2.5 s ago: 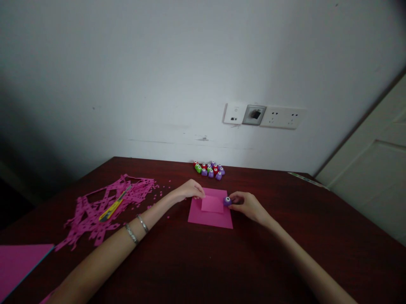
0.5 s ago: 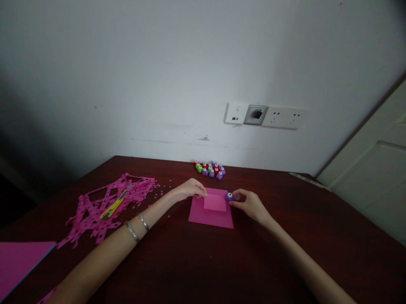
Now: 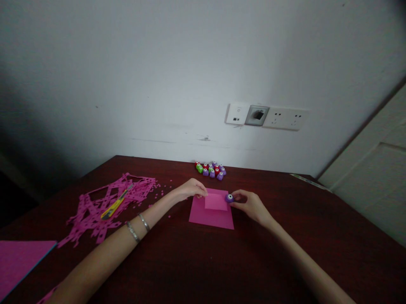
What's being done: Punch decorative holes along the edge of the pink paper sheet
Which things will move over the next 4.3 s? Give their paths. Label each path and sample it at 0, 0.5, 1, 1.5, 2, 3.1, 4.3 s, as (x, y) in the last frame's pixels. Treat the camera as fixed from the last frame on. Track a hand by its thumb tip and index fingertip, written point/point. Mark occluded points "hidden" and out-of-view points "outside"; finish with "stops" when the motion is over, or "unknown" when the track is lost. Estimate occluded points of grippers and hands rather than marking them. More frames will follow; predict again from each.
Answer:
purple craft punch: (229, 198) (228, 200) (226, 203) (225, 205) (225, 205) (225, 205) (247, 198)
small pink paper rectangle: (216, 202) (215, 202) (216, 204) (215, 208) (215, 208) (215, 208) (138, 189)
left hand: (207, 196)/(207, 195) (208, 196)/(208, 196) (208, 198)/(208, 197) (208, 201)/(207, 200) (215, 214)/(212, 205) (206, 202)/(204, 201) unknown
right hand: (231, 203)/(230, 198) (231, 204)/(228, 199) (229, 207)/(226, 202) (228, 210)/(224, 203) (229, 210)/(226, 204) (229, 210)/(225, 203) (248, 203)/(248, 199)

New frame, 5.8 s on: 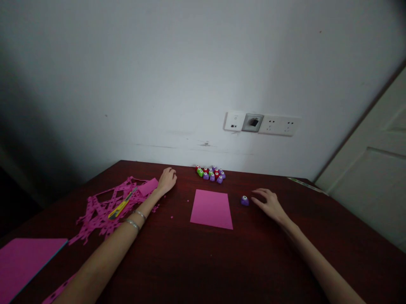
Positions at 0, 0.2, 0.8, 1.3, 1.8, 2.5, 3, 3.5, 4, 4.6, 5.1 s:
purple craft punch: (244, 201) (245, 201) (226, 179) (226, 179) (226, 179) (226, 179) (227, 178) (236, 188) (236, 193) stops
left hand: (174, 175)/(176, 174) (182, 180)/(184, 179) (184, 183)/(188, 181) (184, 183)/(188, 181) (184, 183)/(188, 181) (199, 190)/(199, 189) (201, 195)/(199, 189) (202, 196)/(201, 191) (202, 196)/(201, 191) (203, 199)/(199, 192) (202, 200)/(199, 191)
right hand: (253, 199)/(252, 193) (245, 203)/(244, 196) (226, 181)/(225, 178) (245, 192)/(240, 189) (246, 197)/(239, 191) (230, 183)/(231, 179) (228, 181)/(229, 180) (237, 191)/(237, 189) (237, 196)/(237, 193) stops

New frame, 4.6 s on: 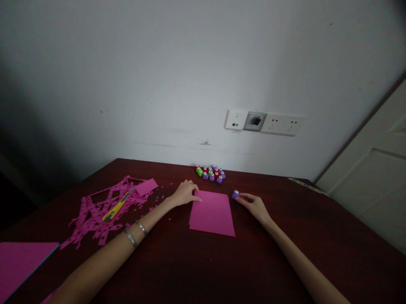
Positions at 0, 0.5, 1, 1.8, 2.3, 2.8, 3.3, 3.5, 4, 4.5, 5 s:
left hand: (202, 200)/(198, 192) (201, 201)/(198, 191) (197, 190)/(198, 190) stops

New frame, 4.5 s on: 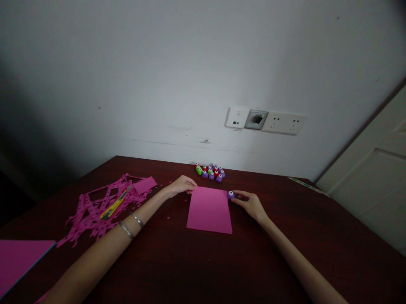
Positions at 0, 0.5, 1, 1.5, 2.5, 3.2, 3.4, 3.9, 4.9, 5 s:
purple craft punch: (231, 196) (231, 196) (231, 195) (233, 194) (227, 199) (226, 202) stops
left hand: (197, 189)/(198, 189) (197, 188)/(198, 188) (196, 188)/(198, 188) (197, 189)/(199, 188) (196, 191)/(198, 192) (211, 230)/(214, 200) (211, 232)/(215, 202) (213, 234)/(215, 203) (228, 192)/(220, 202) (231, 195)/(222, 203)
right hand: (233, 199)/(231, 192) (233, 199)/(231, 192) (232, 199)/(232, 193) (233, 197)/(233, 193) (229, 203)/(228, 197) (229, 206)/(227, 199) (229, 205)/(227, 200) (228, 205)/(226, 200) (222, 195)/(232, 202) (222, 197)/(232, 203)

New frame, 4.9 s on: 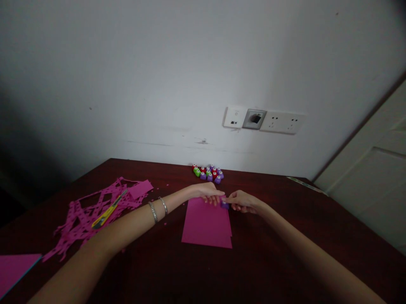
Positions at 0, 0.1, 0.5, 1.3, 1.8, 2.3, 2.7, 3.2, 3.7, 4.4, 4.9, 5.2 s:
purple craft punch: (225, 204) (225, 205) (226, 205) (226, 204) (224, 204) (224, 204) (230, 204) (239, 203) stops
left hand: (228, 195)/(219, 205) (230, 198)/(221, 207) (231, 202)/(220, 209) (232, 204)/(216, 204) (214, 218)/(210, 207) (212, 220)/(210, 206) (212, 220)/(210, 207) (212, 220)/(210, 207) (212, 221)/(210, 207) (191, 167)/(191, 169) (195, 170)/(194, 171) (195, 170)/(195, 170)
right hand: (221, 198)/(231, 206) (221, 200)/(231, 206) (222, 202)/(233, 208) (220, 200)/(235, 208) (224, 199)/(233, 205) (226, 208)/(223, 201) (231, 207)/(230, 203) (240, 206)/(239, 202) (248, 199)/(248, 200) stops

